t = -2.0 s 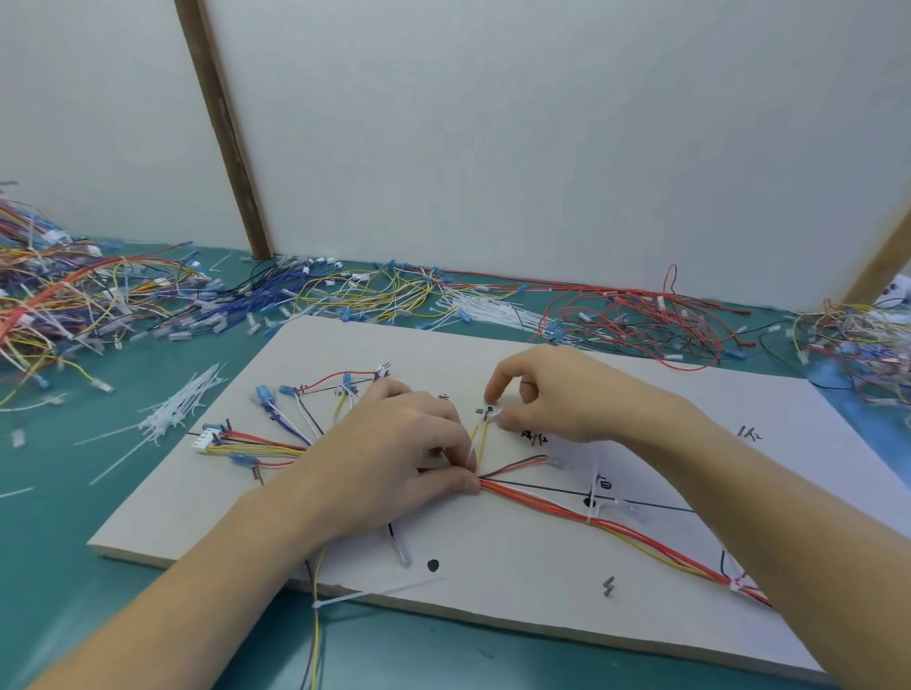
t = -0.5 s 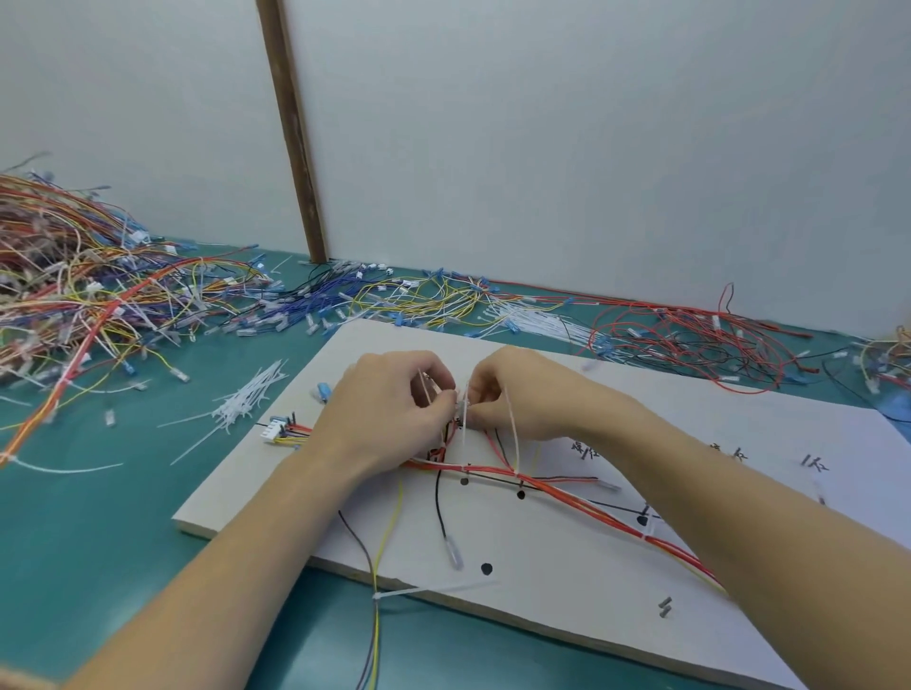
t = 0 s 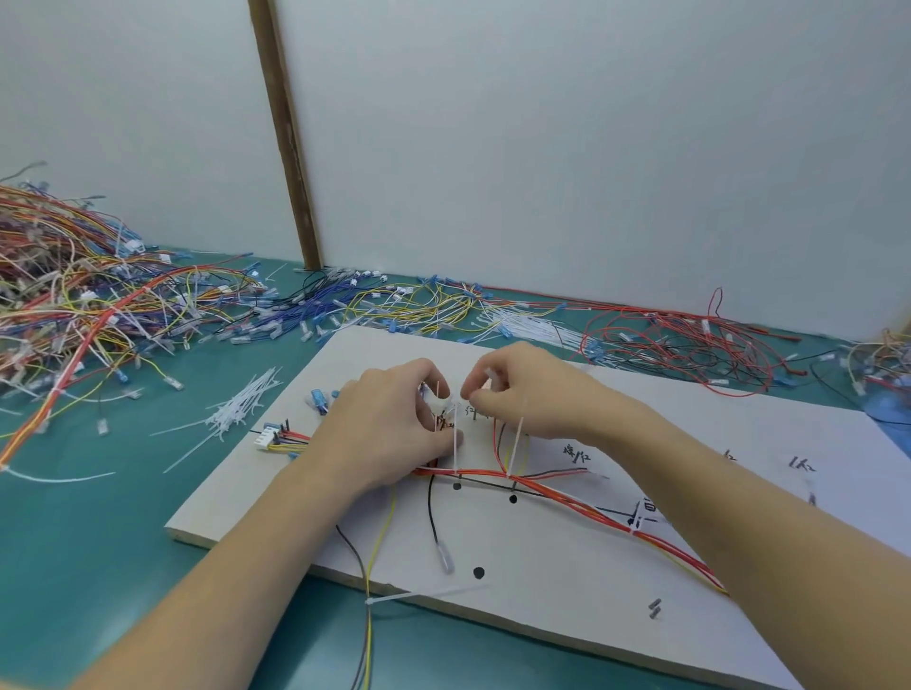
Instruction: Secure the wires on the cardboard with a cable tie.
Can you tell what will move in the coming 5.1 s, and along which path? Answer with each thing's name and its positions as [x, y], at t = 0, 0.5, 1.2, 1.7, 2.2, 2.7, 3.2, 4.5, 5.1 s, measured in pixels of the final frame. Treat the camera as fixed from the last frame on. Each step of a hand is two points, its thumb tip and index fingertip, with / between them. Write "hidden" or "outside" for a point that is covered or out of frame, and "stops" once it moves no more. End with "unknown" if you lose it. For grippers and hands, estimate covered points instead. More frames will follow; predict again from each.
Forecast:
multicolored wire harness: [538, 487] [536, 487] [535, 490] [528, 483] [533, 487] [530, 484] [530, 484] [477, 474] [482, 474]
left hand: [458, 431]/[442, 401] [449, 424]/[440, 400] [421, 379]/[413, 390] [401, 377]/[400, 381] [400, 382]/[402, 369] [335, 365]/[375, 342] [312, 387]/[348, 378] [314, 412]/[328, 405] [306, 457]/[315, 402]
right hand: [480, 392]/[463, 395] [448, 402]/[442, 404] [452, 385]/[431, 392] [418, 372]/[419, 368] [410, 378]/[415, 387] [416, 368]/[415, 383] [373, 382]/[404, 384] [328, 425]/[355, 406] [350, 397]/[343, 408]

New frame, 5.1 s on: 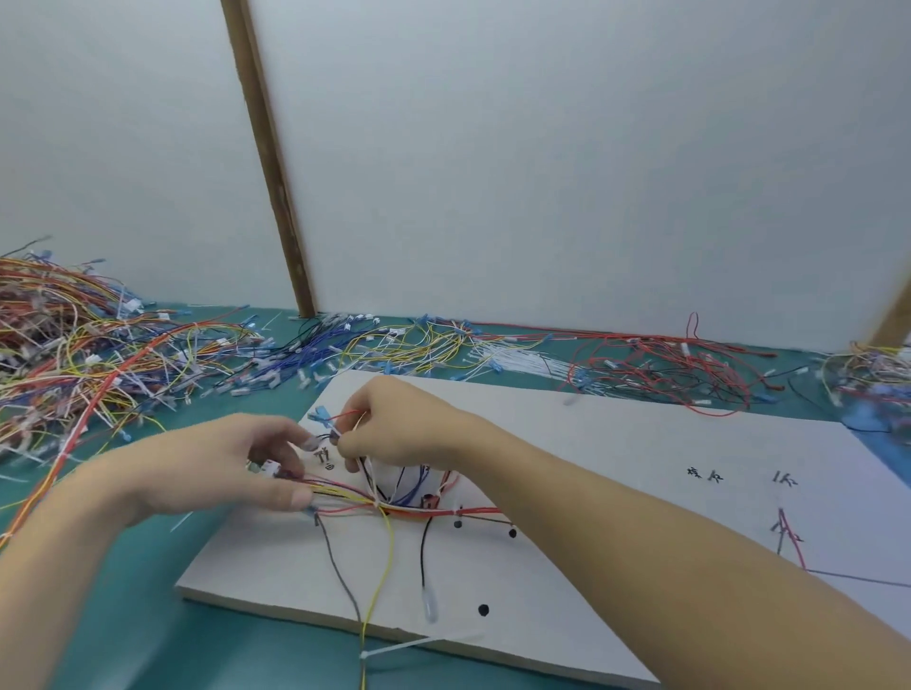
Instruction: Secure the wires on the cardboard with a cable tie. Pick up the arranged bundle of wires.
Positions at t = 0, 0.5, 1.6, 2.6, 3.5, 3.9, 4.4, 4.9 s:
multicolored wire harness: [481, 511] [485, 510] [510, 503] [584, 471] [659, 252] [615, 253] [628, 209] [611, 188]
left hand: [311, 507]/[316, 450] [287, 482]/[301, 477] [347, 487]/[367, 476] [476, 396]/[482, 384] [574, 175]/[577, 158] [546, 166]/[547, 135] [521, 173]/[518, 146] [486, 166]/[488, 152]
right hand: [351, 443]/[344, 454] [345, 419]/[340, 423] [384, 368]/[379, 363] [592, 368]/[582, 393] [676, 396]/[662, 400] [679, 377]/[669, 386] [669, 301]/[657, 300] [688, 253]/[668, 246]

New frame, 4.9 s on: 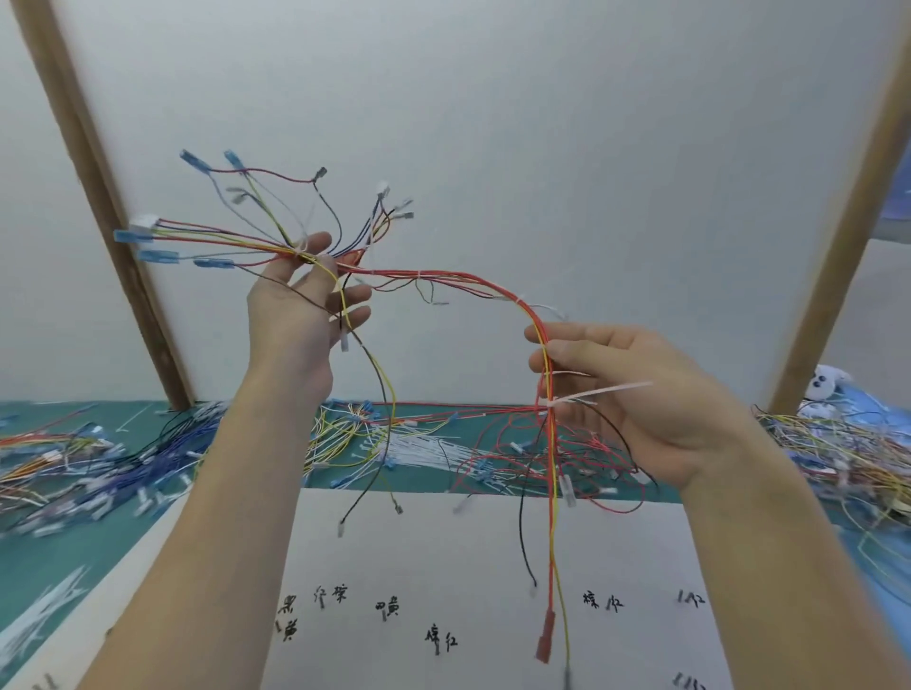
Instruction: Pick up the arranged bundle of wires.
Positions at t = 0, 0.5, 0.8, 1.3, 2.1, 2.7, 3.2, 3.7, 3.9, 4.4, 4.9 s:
multicolored wire harness: [463, 279] [454, 282] [466, 283] [464, 305] [483, 344] [480, 316] [482, 309] [454, 310] [445, 310] [451, 297] [452, 317]
left hand: [328, 255]/[331, 240] [343, 263]/[352, 251] [360, 260]/[367, 247] [376, 259]/[384, 239] [420, 301]/[435, 290] [401, 307]/[410, 292] [384, 299]/[392, 281] [346, 289]/[356, 280] [335, 286]/[341, 278] [334, 296]/[346, 289] [338, 262]/[345, 256]
right hand: [546, 352]/[526, 344] [539, 374]/[523, 361] [552, 392]/[532, 376] [495, 481]/[469, 475] [498, 507]/[471, 522] [519, 451]/[500, 452] [528, 417]/[519, 407] [542, 377]/[533, 357] [527, 386]/[515, 368] [527, 383]/[515, 374] [544, 414]/[526, 410]

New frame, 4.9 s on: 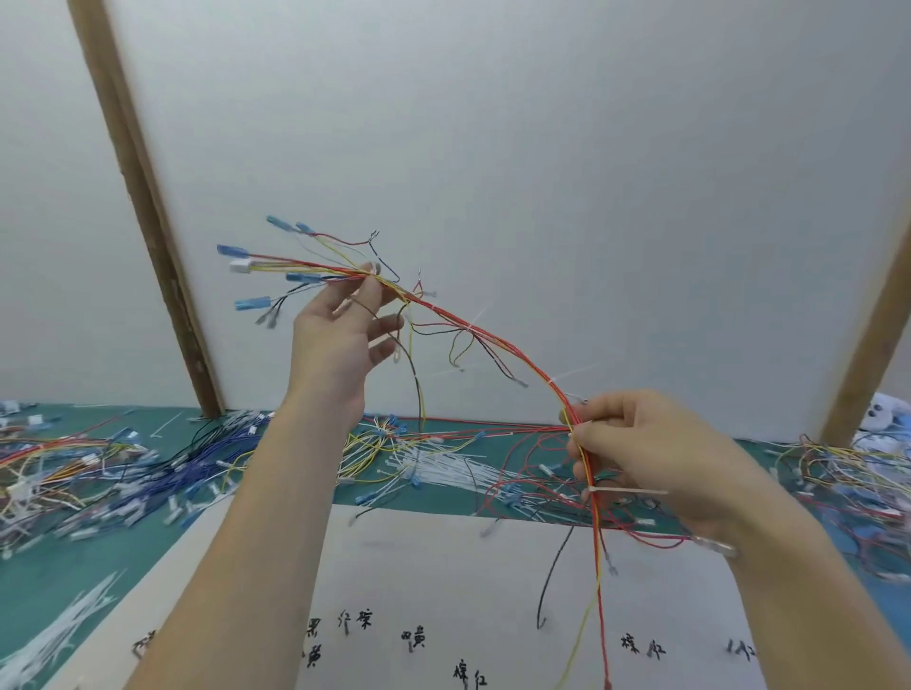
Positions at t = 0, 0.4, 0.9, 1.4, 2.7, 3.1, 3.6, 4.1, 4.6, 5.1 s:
multicolored wire harness: [487, 336] [488, 368] [424, 455] [439, 428] [442, 365] [453, 350] [461, 355] [464, 338] [439, 332] [436, 326]
left hand: [374, 278]/[381, 272] [396, 253]/[400, 269] [433, 312]/[430, 331] [423, 313]/[417, 311] [348, 310]/[352, 300] [354, 314]/[360, 321] [373, 326]/[372, 341] [373, 328]/[375, 330] [356, 329]/[354, 333] [347, 327]/[343, 332]
right hand: [582, 440]/[562, 435] [564, 470]/[575, 465] [560, 547]/[542, 575] [563, 517]/[557, 530] [530, 487]/[515, 483] [546, 419]/[525, 419] [556, 412]/[533, 410] [526, 442]/[513, 437] [539, 436]/[518, 426] [550, 454]/[531, 400]

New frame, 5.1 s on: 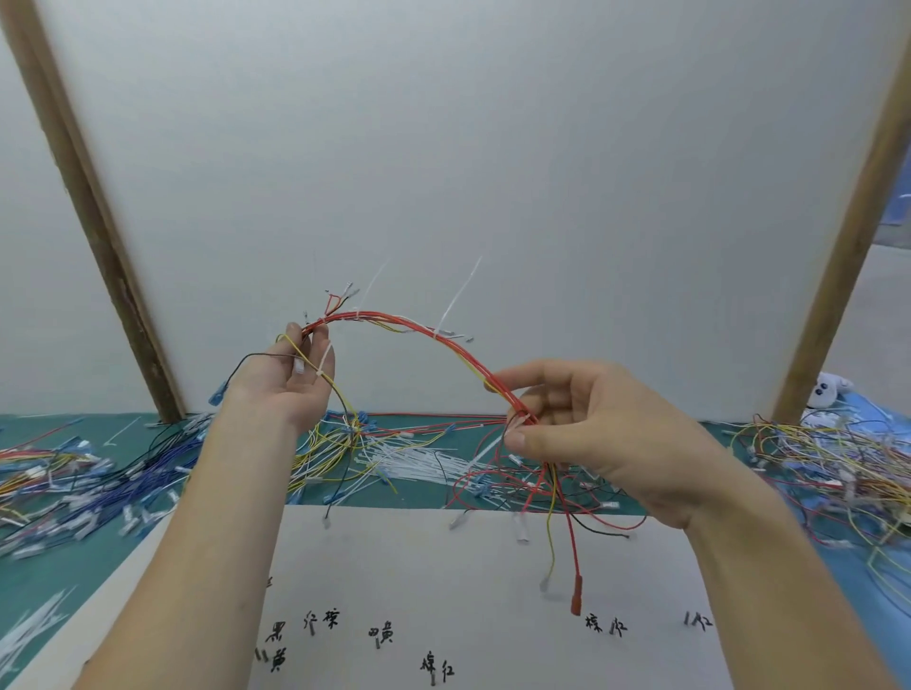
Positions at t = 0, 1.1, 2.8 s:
multicolored wire harness: [396, 320] [386, 381] hidden
right hand: [509, 444]/[491, 391] [519, 517]/[499, 491] unknown

